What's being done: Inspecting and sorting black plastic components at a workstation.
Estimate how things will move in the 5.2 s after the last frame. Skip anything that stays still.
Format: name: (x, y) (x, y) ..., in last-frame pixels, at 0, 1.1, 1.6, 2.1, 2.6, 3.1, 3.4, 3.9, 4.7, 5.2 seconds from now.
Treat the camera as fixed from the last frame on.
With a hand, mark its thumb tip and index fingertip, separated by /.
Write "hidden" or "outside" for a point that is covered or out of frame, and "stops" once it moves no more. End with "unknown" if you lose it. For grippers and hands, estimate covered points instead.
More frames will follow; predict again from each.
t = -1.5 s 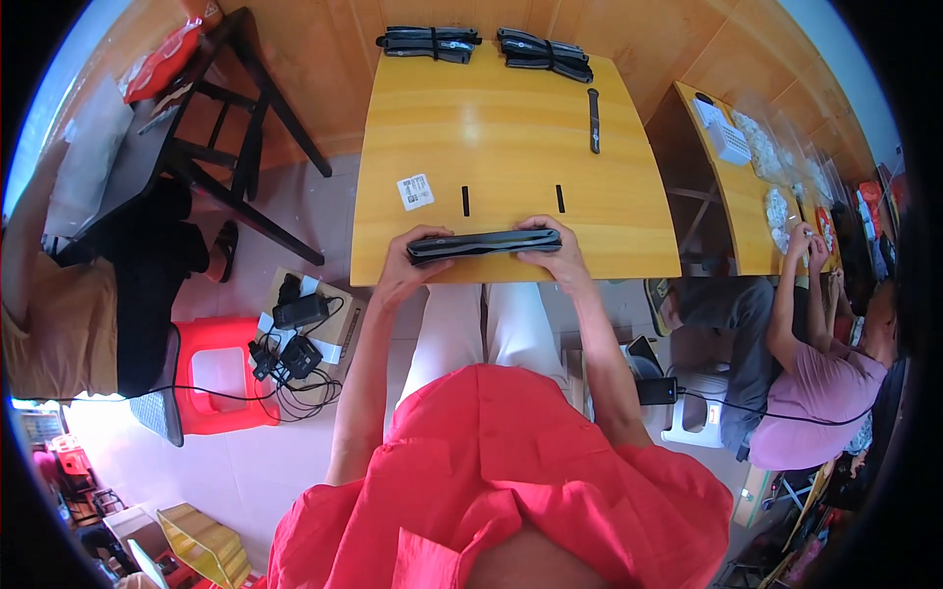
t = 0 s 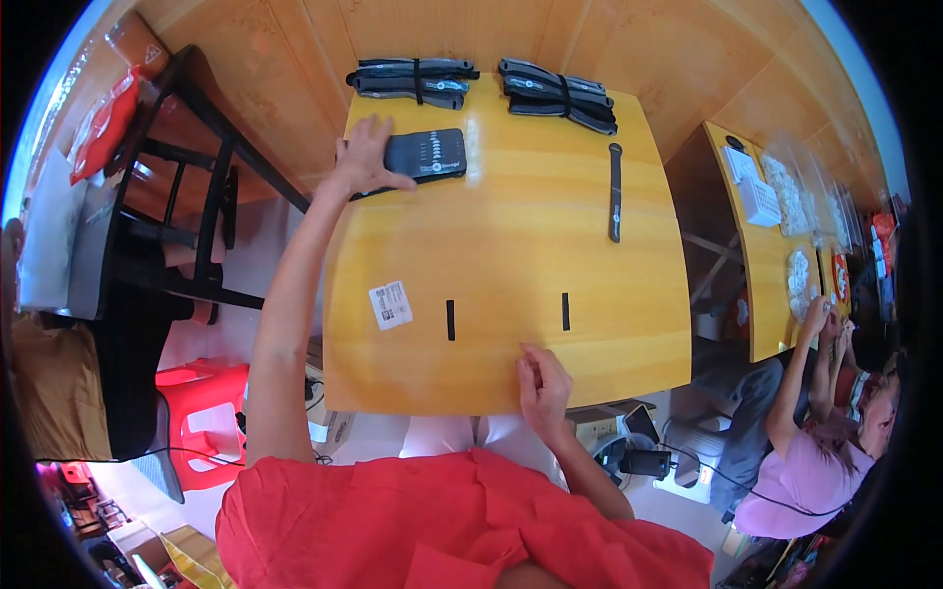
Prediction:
large tied bundle of black straps: (560, 96) (560, 96) (567, 97) (568, 117) (563, 136) (570, 87) (577, 86) (445, 349) (408, 406) (411, 403)
single black strap: (616, 191) (616, 191) (616, 191) (615, 217) (615, 247) stops
left hand: (407, 183)/(386, 119) (488, 95)/(484, 83) (533, 106)/(543, 97) (534, 120)/(540, 110) (535, 113)/(548, 91) (541, 92)/(531, 71) (544, 108)/(527, 90) (439, 395)/(409, 356) (412, 415)/(409, 383) (420, 410)/(416, 382)
right hand: (523, 360)/(526, 346) (514, 378)/(515, 369) (507, 390)/(505, 379) (500, 391)/(499, 379) (500, 392)/(499, 380) (497, 389)/(499, 382) (502, 379)/(504, 375) (455, 398)/(472, 338) (463, 410)/(445, 380) (472, 405)/(470, 382)

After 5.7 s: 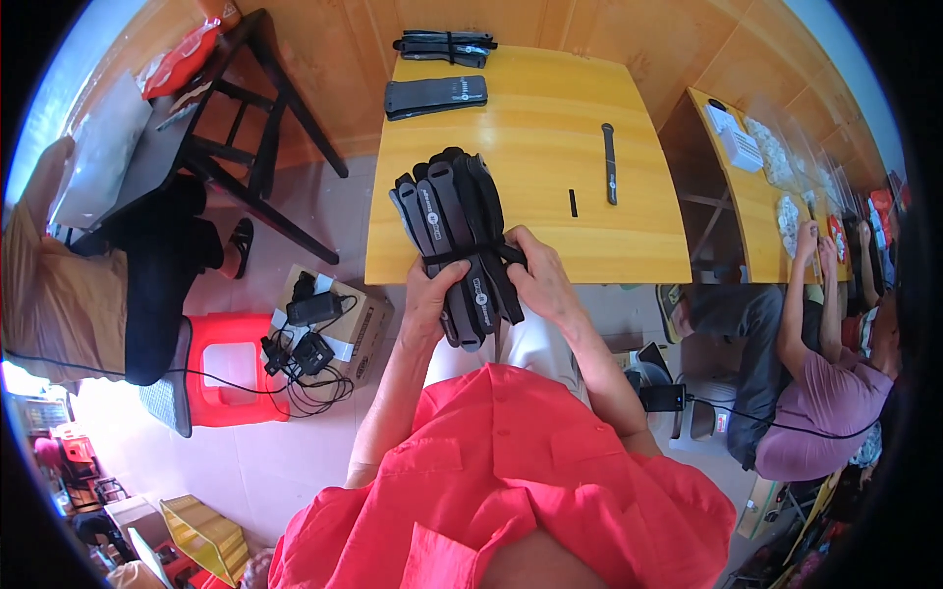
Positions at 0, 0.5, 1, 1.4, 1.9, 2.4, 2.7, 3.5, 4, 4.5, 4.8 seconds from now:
large tied bundle of black straps: (460, 247) (457, 255) (445, 264) (447, 260) (442, 262) (456, 252) (448, 247) (449, 254) (465, 285) (484, 300) (501, 303)
left hand: (463, 262)/(456, 248) (456, 265)/(454, 254) (447, 272)/(434, 237) (449, 265)/(462, 230) (452, 246)/(459, 233) (420, 252)/(402, 235) (432, 261)/(428, 227) (424, 257)/(471, 222) (440, 289)/(471, 263) (457, 285)/(494, 277) (478, 284)/(517, 273)
right hand: (511, 260)/(507, 240) (503, 273)/(503, 257) (479, 271)/(478, 260) (485, 265)/(483, 253) (488, 265)/(485, 250) (498, 262)/(496, 244) (488, 280)/(486, 255) (507, 265)/(501, 254) (504, 283)/(498, 271) (517, 313)/(520, 303) (539, 323)/(546, 313)

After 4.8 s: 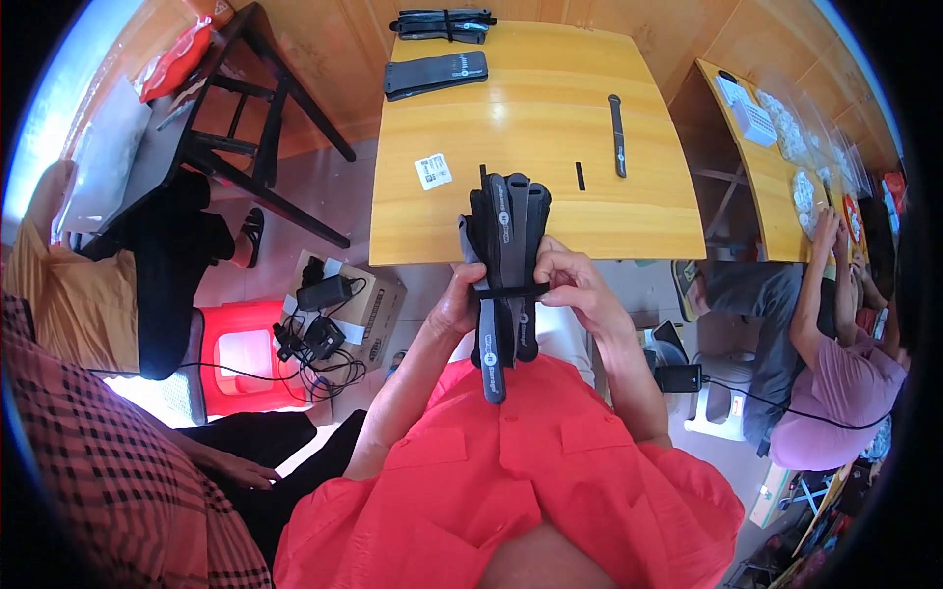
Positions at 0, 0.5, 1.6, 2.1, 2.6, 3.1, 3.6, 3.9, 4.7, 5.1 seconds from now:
large tied bundle of black straps: (505, 280) (515, 273) (620, 234) (618, 248) (615, 249) (612, 246) (613, 243) (613, 246) (613, 246) (602, 169)
sheet of black straps: (435, 72) (435, 72) (435, 72) (435, 79) (433, 79) (435, 55) (435, 37) (433, 39) (442, 129) (428, 159)
left hand: (481, 261)/(522, 249) (500, 253)/(528, 251) (376, 123)/(381, 124) (390, 82)/(379, 86) (381, 86)/(380, 85) (379, 61)/(373, 58) (358, 50)/(349, 47) (352, 56)/(344, 52) (357, 137)/(345, 127) (357, 178)/(348, 174)
right hand: (544, 301)/(552, 290) (555, 293)/(559, 284) (650, 240)/(648, 233) (648, 244)/(645, 244) (644, 246)/(641, 245) (643, 247)/(639, 242) (645, 245)/(638, 240) (643, 247)/(639, 242) (645, 245)/(641, 240) (624, 167)/(624, 154)

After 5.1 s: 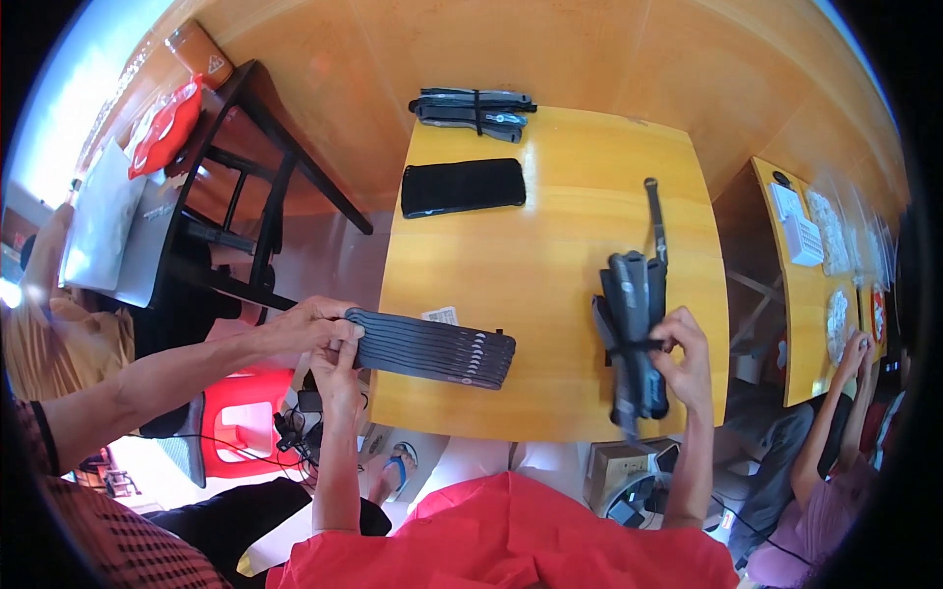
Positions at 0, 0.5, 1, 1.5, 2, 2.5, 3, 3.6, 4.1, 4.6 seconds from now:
large tied bundle of black straps: (634, 340) (622, 277) stops
sheet of black straps: (430, 349) (437, 356) (441, 357) (440, 360) (443, 361) (447, 365) (451, 358) (433, 352) (460, 271) (497, 261)
sheet of black straps: (463, 186) (452, 186) (447, 152) (488, 221) (511, 275) (511, 275) (511, 275) (511, 275) (511, 275) hidden
sheet of black straps: hidden hidden (466, 183) (466, 183) (475, 191) (471, 167) (405, 205) (242, 301) hidden hidden
left hand: (353, 334)/(344, 325) (367, 353)/(361, 342) (374, 358)/(367, 348) (372, 359)/(371, 348) (375, 358)/(372, 347) (378, 350)/(375, 340) (386, 333)/(386, 324) (369, 335)/(366, 328) (391, 294)/(392, 280) (437, 264)/(435, 257)
right hand: (658, 355)/(663, 339) (492, 203)/(477, 165) (495, 149)/(489, 141) (524, 198)/(516, 194) (506, 196)/(504, 157) (494, 194)/(496, 177) (401, 291)/(405, 254) (458, 338)/(466, 335) (537, 381)/(538, 381) (521, 396)/(527, 396)

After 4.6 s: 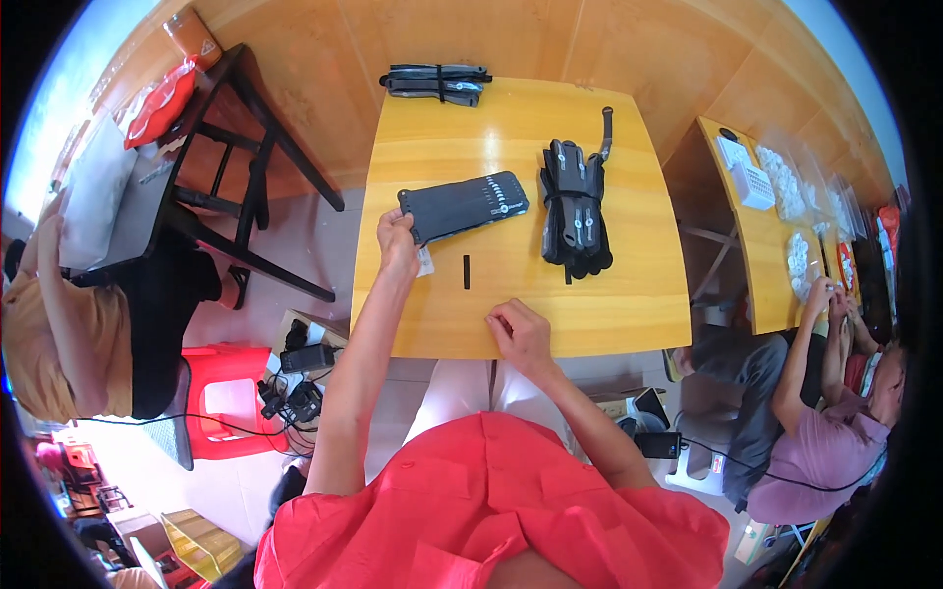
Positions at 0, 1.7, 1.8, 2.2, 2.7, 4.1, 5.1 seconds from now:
sheet of black straps: (463, 205) (437, 145) (442, 145) (443, 144) (424, 129) (489, 299) (483, 308)
left hand: (409, 212)/(407, 207) (412, 166)/(384, 124) (420, 179)/(401, 120) (421, 170)/(411, 131) (417, 144)/(411, 143) (471, 349)/(497, 306) (503, 383)/(468, 294)
right hand: (493, 319)/(499, 317) (492, 323)/(497, 322) (492, 324)/(497, 322) (493, 326)/(498, 325) (491, 327)/(496, 327) (490, 345)/(496, 325) (510, 315)/(502, 316)

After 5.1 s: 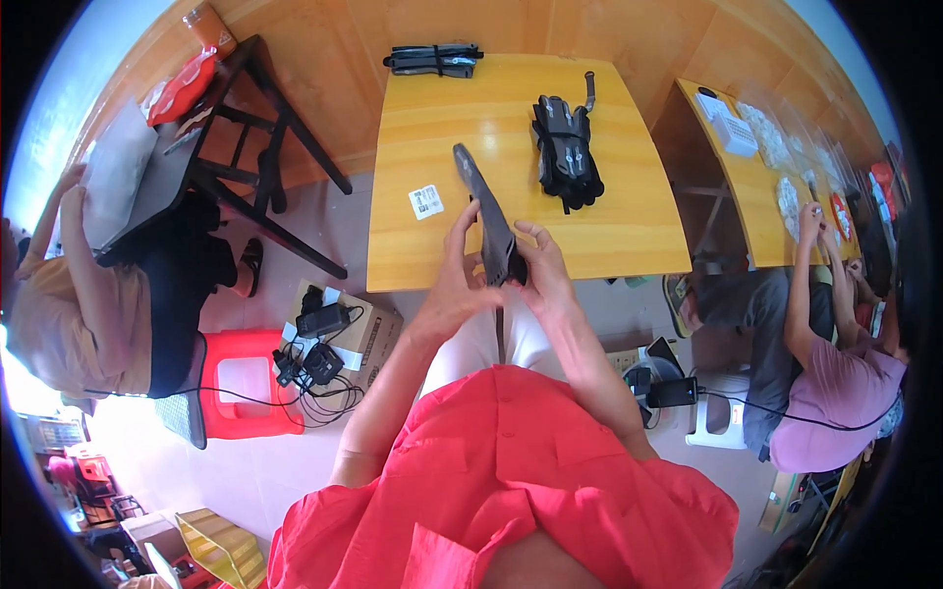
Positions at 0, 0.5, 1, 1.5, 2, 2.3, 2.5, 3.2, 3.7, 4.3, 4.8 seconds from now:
sheet of black straps: (488, 221) (474, 231) (484, 221) (500, 205) (509, 232) (507, 217) (507, 224) (518, 256) (524, 265) (531, 274) (534, 277)
left hand: (513, 279)/(473, 207) (490, 265)/(464, 219) (492, 257)/(476, 223) (499, 217)/(484, 216) (502, 224)/(492, 229) (512, 211)/(498, 226) (510, 215)/(493, 231) (515, 243)/(503, 251) (521, 259)/(511, 259) (523, 259)/(517, 268) (522, 262)/(517, 269)
right hand: (513, 231)/(506, 234) (490, 259)/(489, 232) (507, 264)/(500, 221) (518, 224)/(519, 215) (528, 217)/(528, 204) (521, 215)/(516, 199) (526, 218)/(518, 201) (538, 244)/(531, 218) (536, 252)/(542, 226) (543, 236)/(543, 233) (538, 238)/(538, 238)

